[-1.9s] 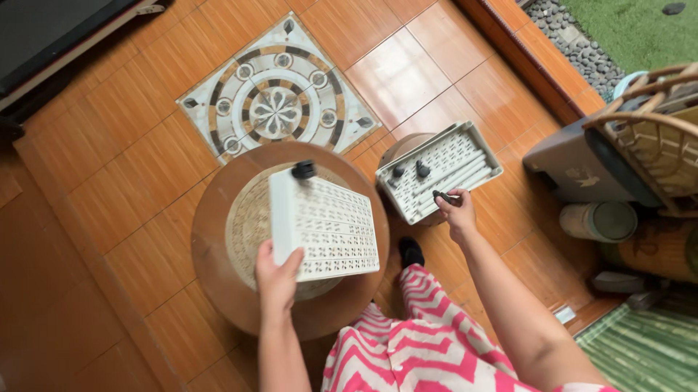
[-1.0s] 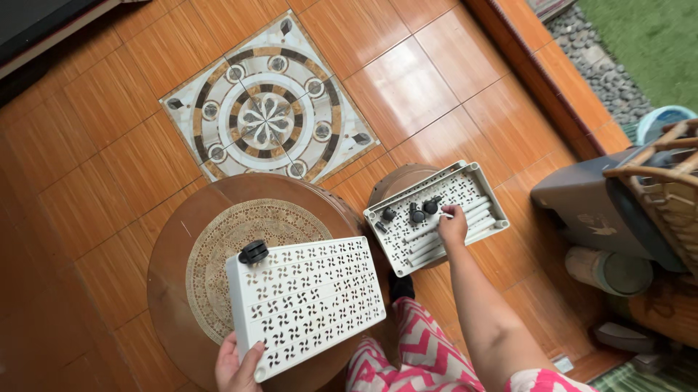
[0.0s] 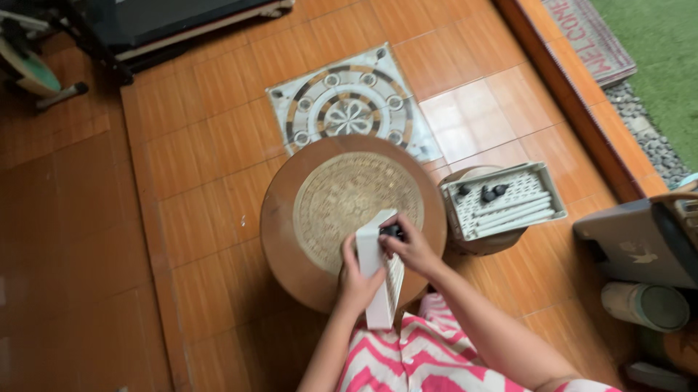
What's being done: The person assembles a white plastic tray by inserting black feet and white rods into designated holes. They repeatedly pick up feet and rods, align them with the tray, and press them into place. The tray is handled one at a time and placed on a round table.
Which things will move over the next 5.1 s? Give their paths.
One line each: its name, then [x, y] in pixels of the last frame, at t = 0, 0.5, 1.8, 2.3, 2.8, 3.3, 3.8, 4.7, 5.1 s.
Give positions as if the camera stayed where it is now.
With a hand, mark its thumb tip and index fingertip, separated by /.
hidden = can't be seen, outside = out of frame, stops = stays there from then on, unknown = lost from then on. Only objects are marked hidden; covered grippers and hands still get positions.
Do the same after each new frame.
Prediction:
white perforated plastic tray: [380, 272] [367, 292] [360, 269] [328, 267] [391, 224] [440, 175] [441, 166] [434, 205] [447, 215]
black caster wheel: [394, 232] [381, 245] [387, 248] [402, 235] [447, 242] [502, 205] [504, 186] [501, 179] [501, 179]
left hand: [380, 269]/[352, 237] [377, 257]/[366, 233] [378, 261]/[366, 233] [341, 254]/[333, 225] [389, 255]/[382, 227] [445, 241]/[454, 217] [447, 247]/[458, 226] [437, 288]/[453, 269] [425, 288]/[441, 271]
right hand: [382, 236]/[384, 227] [372, 251]/[377, 236] [378, 249]/[383, 244] [398, 240]/[402, 235] [452, 242]/[447, 236] [495, 210]/[500, 206] [493, 193]/[501, 189] [462, 208]/[456, 217] [451, 256]/[447, 260]

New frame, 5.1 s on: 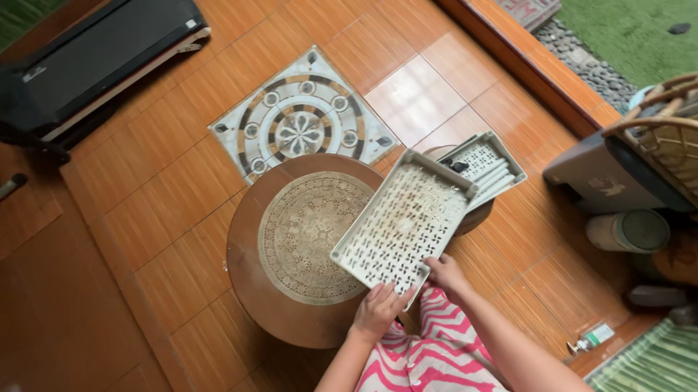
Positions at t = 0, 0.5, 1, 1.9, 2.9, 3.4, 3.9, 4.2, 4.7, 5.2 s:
white perforated plastic tray: [405, 226] [471, 174] [460, 173] [459, 187] [459, 187] [459, 187] [457, 178] [455, 178] [389, 204] [319, 266]
left hand: [403, 303]/[414, 284] [429, 285]/[437, 255] [442, 268]/[435, 243] [350, 304]/[374, 284] [271, 365]/[248, 361] [312, 292]/[295, 286] [380, 264]/[369, 258] [383, 266]/[373, 259] [366, 270]/[348, 262] [306, 323]/[280, 315]
right hand: [426, 257]/[424, 260] [471, 207]/[469, 209] [455, 205]/[452, 210] [352, 348]/[330, 328] [434, 281]/[436, 276] [452, 236]/[457, 234] [453, 208]/[445, 220] [458, 209]/[448, 211] [405, 244]/[398, 248] [344, 293]/[346, 303]

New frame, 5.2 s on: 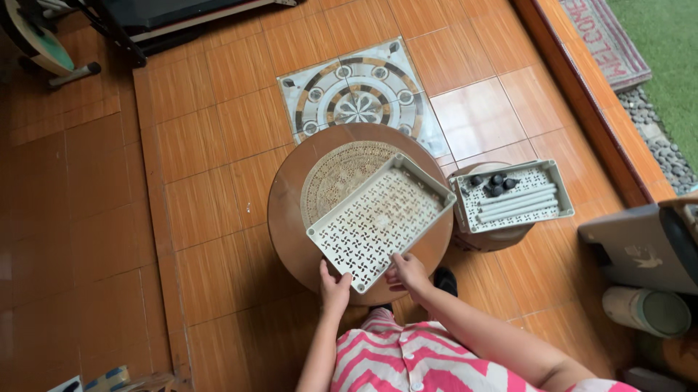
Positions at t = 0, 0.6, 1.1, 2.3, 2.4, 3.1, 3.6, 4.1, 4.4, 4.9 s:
white perforated plastic tray: [381, 222] [373, 252] [392, 206] [425, 152] [421, 156] [394, 205] [391, 213] [392, 206] [400, 202] [411, 188]
small black caster stem: [465, 191] [465, 191] [465, 191] [463, 192] [467, 188] [414, 187] [408, 194] [404, 194] [412, 190] [416, 163]
left hand: [348, 272]/[323, 259] [352, 293]/[349, 259] [385, 215]/[365, 197] [409, 189]/[383, 170] [408, 192]/[383, 173] [401, 233]/[376, 212] [393, 244]/[371, 217] [398, 244]/[372, 221] [403, 238]/[381, 218] [415, 206]/[389, 192]
right hand: [394, 255]/[391, 266] [398, 228]/[398, 245] [455, 227]/[452, 234] [466, 189]/[465, 188] [464, 191]/[469, 188] [415, 194]/[414, 181] [410, 202]/[408, 199] [406, 198]/[411, 199] [413, 198]/[414, 202] [478, 200]/[481, 209]

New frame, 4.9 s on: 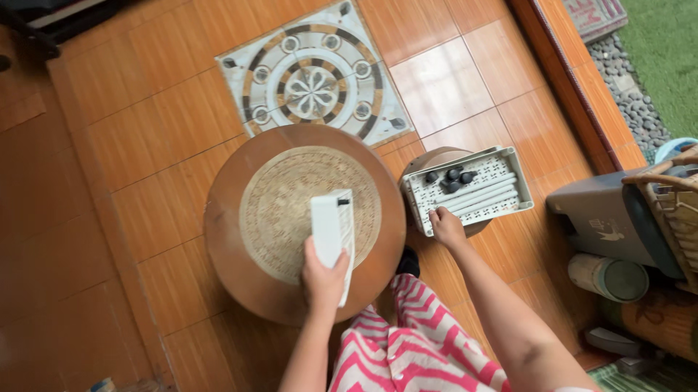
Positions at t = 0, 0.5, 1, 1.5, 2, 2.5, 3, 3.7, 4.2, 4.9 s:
white perforated plastic tray: [333, 242] [336, 216] [333, 214] [327, 231] [306, 250] [289, 287] [295, 305] [298, 302] [296, 301] [304, 301]
black caster wheel: [432, 176] [432, 176] [421, 180] [390, 179] [390, 192] [305, 276] [312, 291] [333, 290] [336, 290] [326, 301]
small black caster stem: [344, 201] [350, 174] [348, 179] [331, 203] [289, 221] [267, 272] [286, 305] [300, 311] [299, 310] hidden
left hand: [345, 250]/[318, 235] [346, 230]/[319, 217] [347, 233]/[319, 219] [330, 253]/[304, 237] [304, 267]/[278, 256] [284, 289]/[243, 262] [297, 304]/[271, 281] [311, 305]/[295, 287] [311, 305]/[297, 286] [316, 309]/[309, 285]
right hand: [430, 209]/[435, 216] [421, 181]/[435, 172] [423, 179]/[434, 179] [387, 190]/[391, 168] [380, 195]/[382, 187] [310, 287]/[301, 262] [311, 303]/[309, 276] [336, 304]/[335, 277] [337, 303]/[336, 276] [326, 308]/[322, 290]

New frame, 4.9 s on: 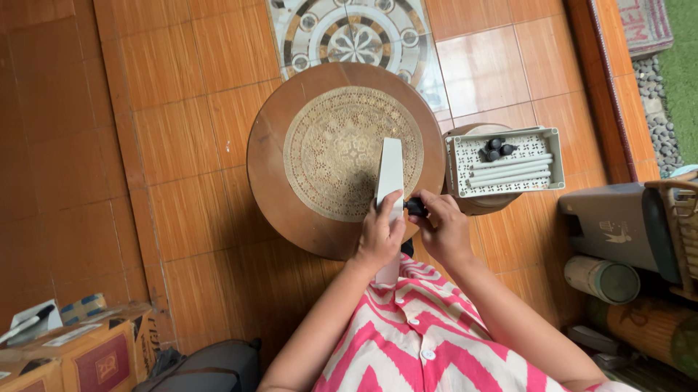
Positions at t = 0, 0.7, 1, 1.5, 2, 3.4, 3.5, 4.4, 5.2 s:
white perforated plastic tray: [389, 207] [379, 208] [381, 207] [374, 208] [375, 209] [409, 139] [408, 140] [395, 154] [379, 148]
black caster wheel: [417, 207] [401, 207] [402, 206] [390, 210] [376, 226] [422, 90] [417, 90] [406, 105] [385, 97]
black caster wheel: [492, 155] [492, 155] [492, 155] [492, 155] [492, 155] [492, 155] [492, 155] [485, 152] [410, 195]
left hand: [400, 217]/[398, 191] [386, 219]/[382, 194] [387, 220]/[386, 196] [376, 220]/[373, 195] [367, 216]/[357, 198] [412, 170]/[412, 160] [412, 171]/[411, 159] [391, 182]/[390, 172] [367, 171]/[373, 169]
right hand: [412, 215]/[416, 195] [412, 195]/[398, 199] [400, 203]/[401, 201] [421, 194]/[403, 199] [406, 208]/[402, 198] [499, 159]/[502, 156] [499, 160]/[501, 151] [480, 155]/[489, 142] [406, 203]/[407, 196]

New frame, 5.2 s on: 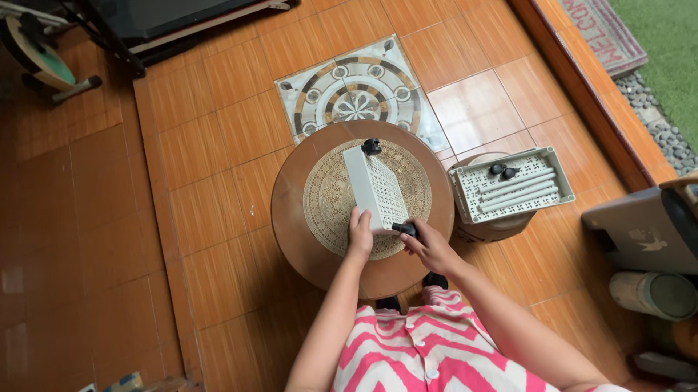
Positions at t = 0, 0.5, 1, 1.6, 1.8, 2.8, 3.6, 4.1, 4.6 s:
white perforated plastic tray: [374, 191] [379, 191] [377, 192] [378, 186] [387, 200] [371, 233] [370, 228] [364, 195] [391, 193]
black caster wheel: [372, 146] [385, 148] [383, 150] [388, 142] [409, 144] [398, 168] [402, 203] [404, 224] [418, 215]
black caster wheel: [407, 229] [395, 227] [388, 229] [392, 222] [405, 204] [396, 213] [381, 181] [379, 182] [403, 170]
left hand: [366, 212]/[371, 210] [369, 213]/[371, 210] [366, 215]/[367, 213] [377, 247]/[375, 230] [389, 250]/[383, 238] [364, 244]/[372, 239] [365, 221]/[347, 213] [354, 186]/[338, 177] [387, 187]/[371, 175]
right hand: [403, 236]/[404, 230] [391, 236]/[392, 224] [379, 236]/[392, 227] [386, 225]/[391, 222] [398, 206]/[398, 209] [396, 267]/[388, 227] [383, 242]/[388, 217] [406, 233]/[406, 217] [463, 205]/[464, 202]

